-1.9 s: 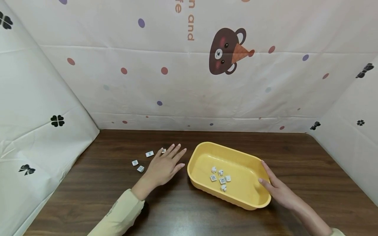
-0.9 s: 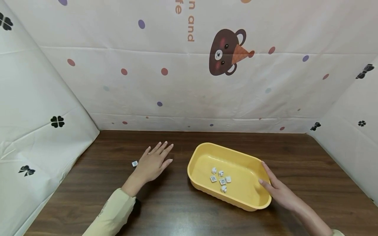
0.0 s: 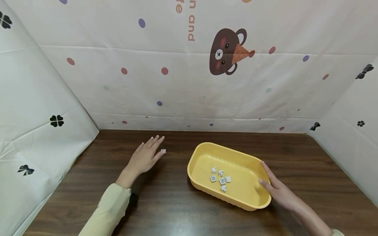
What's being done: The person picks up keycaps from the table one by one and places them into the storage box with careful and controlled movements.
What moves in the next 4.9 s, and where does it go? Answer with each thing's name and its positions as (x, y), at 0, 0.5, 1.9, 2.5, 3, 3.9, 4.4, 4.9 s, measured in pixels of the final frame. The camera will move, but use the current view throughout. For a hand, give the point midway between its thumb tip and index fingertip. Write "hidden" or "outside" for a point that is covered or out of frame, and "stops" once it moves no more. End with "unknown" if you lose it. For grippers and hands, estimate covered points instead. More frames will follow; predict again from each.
wide white keycap: hidden hidden hidden (150, 154) (151, 155) (153, 154) (155, 154) (159, 152)

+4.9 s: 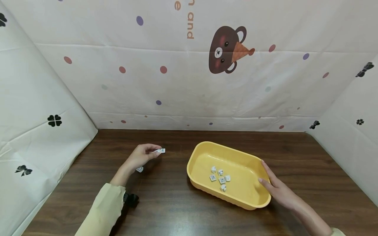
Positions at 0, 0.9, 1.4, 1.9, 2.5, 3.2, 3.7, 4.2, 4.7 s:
wide white keycap: (158, 151) (168, 151) (176, 152) (188, 154) (200, 158) (211, 162) (218, 164) (222, 167) (226, 170)
left hand: (160, 152) (172, 151) (180, 152) (192, 155) (205, 158) (217, 163) (223, 165) (228, 168) (232, 171)

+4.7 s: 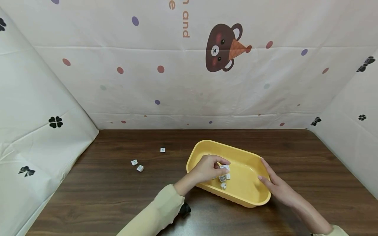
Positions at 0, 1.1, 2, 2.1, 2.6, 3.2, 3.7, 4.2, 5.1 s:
wide white keycap: (225, 168) (227, 174) (229, 185) stops

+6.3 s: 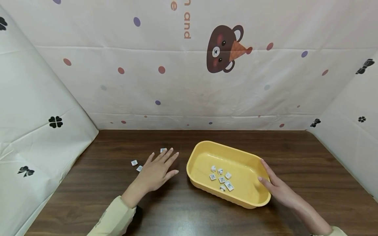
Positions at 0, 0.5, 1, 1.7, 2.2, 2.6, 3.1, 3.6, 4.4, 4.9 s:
small white keycap: (139, 168) (139, 168) (139, 168) (139, 168) (139, 168) (141, 170) (144, 169) (151, 166) (168, 163) (178, 163)
left hand: (178, 164) (170, 161) (161, 159) (150, 161) (147, 166) (145, 169) (147, 169) (154, 165) (171, 163) (181, 163)

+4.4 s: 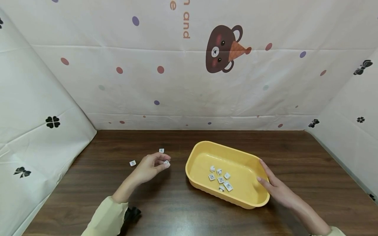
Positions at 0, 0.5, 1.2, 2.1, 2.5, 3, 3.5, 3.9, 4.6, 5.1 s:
small white keycap: (167, 163) (177, 163) (186, 160) (199, 160) (204, 161) (210, 165) (215, 170) (214, 175) (214, 184) (214, 184)
left hand: (170, 164) (180, 164) (190, 161) (203, 160) (208, 162) (214, 166) (221, 172) (222, 176) (218, 168) (215, 164)

